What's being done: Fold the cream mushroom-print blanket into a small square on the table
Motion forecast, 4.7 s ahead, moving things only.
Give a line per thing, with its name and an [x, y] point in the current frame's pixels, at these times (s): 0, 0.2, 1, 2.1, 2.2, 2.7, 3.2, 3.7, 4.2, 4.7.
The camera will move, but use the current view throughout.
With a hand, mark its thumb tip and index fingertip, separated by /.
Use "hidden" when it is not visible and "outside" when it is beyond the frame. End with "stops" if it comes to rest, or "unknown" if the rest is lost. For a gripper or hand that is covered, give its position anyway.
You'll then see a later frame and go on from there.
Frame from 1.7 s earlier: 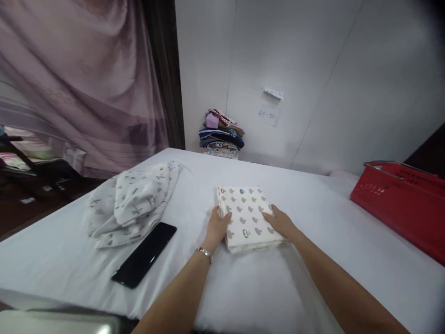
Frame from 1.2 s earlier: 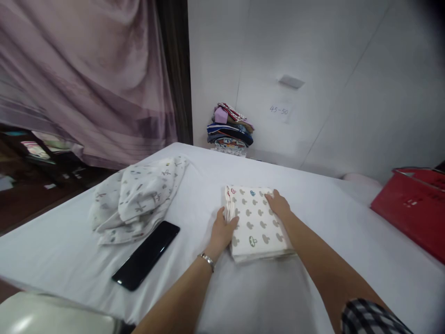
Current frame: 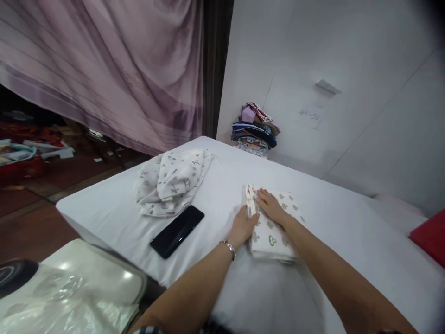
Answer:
cream mushroom-print blanket: [274, 225] [277, 223] [283, 223] [339, 264] [342, 267] [284, 236] [281, 240] stops
left hand: [258, 214]/[248, 206] [258, 211]/[250, 206] [250, 201]/[257, 211] [269, 206]/[267, 190] [270, 210]/[272, 197] [265, 203]/[259, 208] [264, 200]/[258, 194] [264, 203]/[265, 204] [268, 200]/[264, 202] [265, 203]/[266, 201]
right hand: [256, 200]/[257, 191] [263, 220]/[262, 205] [274, 246]/[273, 219] [393, 251]/[352, 213] [403, 256]/[357, 217] [315, 219]/[307, 213] [296, 211]/[293, 203] [298, 213]/[292, 211] [292, 206]/[288, 207] [290, 208]/[286, 206]

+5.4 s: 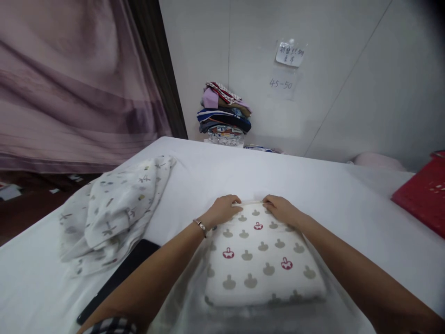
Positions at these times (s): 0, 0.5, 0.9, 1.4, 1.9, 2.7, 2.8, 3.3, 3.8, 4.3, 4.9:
cream mushroom-print blanket: [261, 254] [262, 253] [262, 253] [262, 251] [262, 250] [262, 247] [260, 244] [262, 249] [260, 248] [257, 248] [257, 245]
left hand: [241, 207]/[241, 205] [241, 210]/[240, 204] [244, 213]/[240, 208] [238, 205]/[231, 208] [233, 203]/[226, 203] [226, 213]/[218, 208] [226, 214]/[218, 208] [221, 229]/[212, 223] [221, 242]/[211, 225] [239, 252]/[230, 227] [240, 222]/[230, 205]
right hand: [265, 204]/[263, 206] [264, 208]/[262, 204] [266, 209]/[264, 207] [265, 208]/[267, 205] [274, 203]/[275, 196] [286, 212]/[287, 200] [284, 212]/[283, 201] [298, 227]/[301, 210] [296, 235]/[301, 218] [270, 242]/[275, 220] [267, 215]/[272, 200]

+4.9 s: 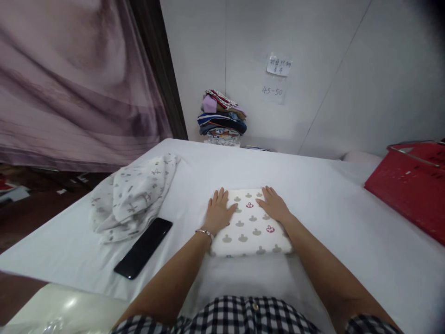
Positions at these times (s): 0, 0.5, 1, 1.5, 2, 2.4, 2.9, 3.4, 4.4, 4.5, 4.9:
cream mushroom-print blanket: [250, 223] [250, 223] [250, 224] [260, 200] [256, 208] [269, 220] [264, 220] [263, 221] [260, 218] [263, 218] [265, 219]
left hand: [235, 203]/[227, 191] [221, 190]/[215, 189] [232, 186]/[227, 193] [225, 198]/[228, 204] [230, 203]/[229, 209] [246, 234]/[241, 233] [241, 238]/[237, 230] [241, 246]/[243, 233] [231, 214]/[234, 212] [232, 202]/[235, 203] [243, 192]/[246, 194]
right hand: [258, 198]/[263, 188] [282, 217]/[288, 207] [287, 230]/[292, 221] [288, 174]/[297, 168] [277, 212]/[291, 205] [298, 223]/[307, 213] [249, 248]/[247, 223] [247, 249]/[245, 227] [253, 229]/[254, 206] [252, 222]/[254, 202] [252, 221]/[252, 207]

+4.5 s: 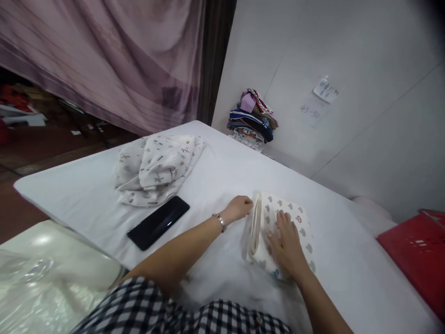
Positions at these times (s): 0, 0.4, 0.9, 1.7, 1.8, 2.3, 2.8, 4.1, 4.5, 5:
left hand: [251, 206]/[253, 208] [263, 200]/[264, 203] [261, 198]/[261, 196] [262, 200]/[260, 199] [261, 199]/[259, 200] [264, 193]/[260, 202] [261, 195]/[259, 201] [260, 194]/[258, 201] [264, 196]/[258, 202] [265, 195]/[260, 199]
right hand: [269, 234]/[275, 214] [267, 232]/[268, 218] [270, 199]/[276, 191] [267, 197]/[271, 191] [267, 197]/[271, 191] [265, 197]/[268, 191] [266, 200]/[268, 192] [262, 202]/[261, 202] [272, 204]/[268, 202] [299, 210]/[304, 211]

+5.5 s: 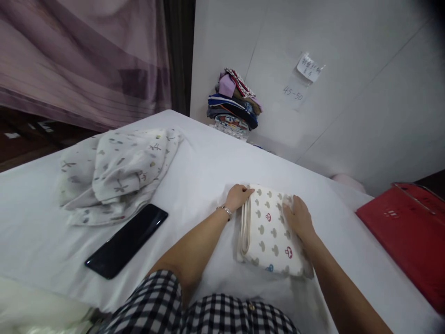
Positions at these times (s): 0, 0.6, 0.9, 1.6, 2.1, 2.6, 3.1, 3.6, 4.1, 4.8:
left hand: [253, 190]/[248, 195] [251, 187]/[244, 197] [247, 201]/[244, 207] [246, 209]/[246, 213] [248, 213]/[246, 217] [257, 210]/[248, 215] [247, 213]/[246, 216] [247, 212]/[247, 206] [253, 210]/[246, 206] [248, 235]/[240, 236]
right hand: [283, 206]/[291, 197] [256, 234]/[254, 216] [254, 217]/[255, 214] [256, 217]/[254, 214] [253, 217]/[252, 213] [254, 227]/[247, 219] [279, 232]/[280, 218] [292, 241]/[296, 228] [254, 265]/[256, 236] [261, 252]/[252, 240]

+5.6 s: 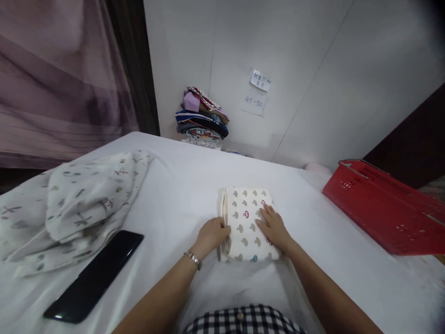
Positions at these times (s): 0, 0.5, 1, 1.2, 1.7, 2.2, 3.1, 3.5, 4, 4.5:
cream mushroom-print blanket: [249, 224] [254, 225] [254, 227] [254, 226] [233, 205] [221, 207] [232, 212] [235, 223] [231, 223] [231, 221]
left hand: [227, 228]/[224, 232] [236, 215]/[220, 206] [233, 219]/[220, 212] [236, 220]/[223, 212] [219, 178]/[214, 166] [209, 185]/[205, 179] [207, 246]/[203, 236] [204, 252]/[203, 240] [207, 253]/[205, 238] [202, 254]/[199, 240]
right hand: [260, 221]/[260, 209] [272, 207]/[272, 207] [270, 206]/[266, 208] [269, 204]/[263, 211] [259, 206]/[257, 201] [258, 206]/[257, 203] [262, 220]/[264, 220] [272, 237]/[273, 232] [207, 207]/[207, 194] [210, 203]/[213, 191]

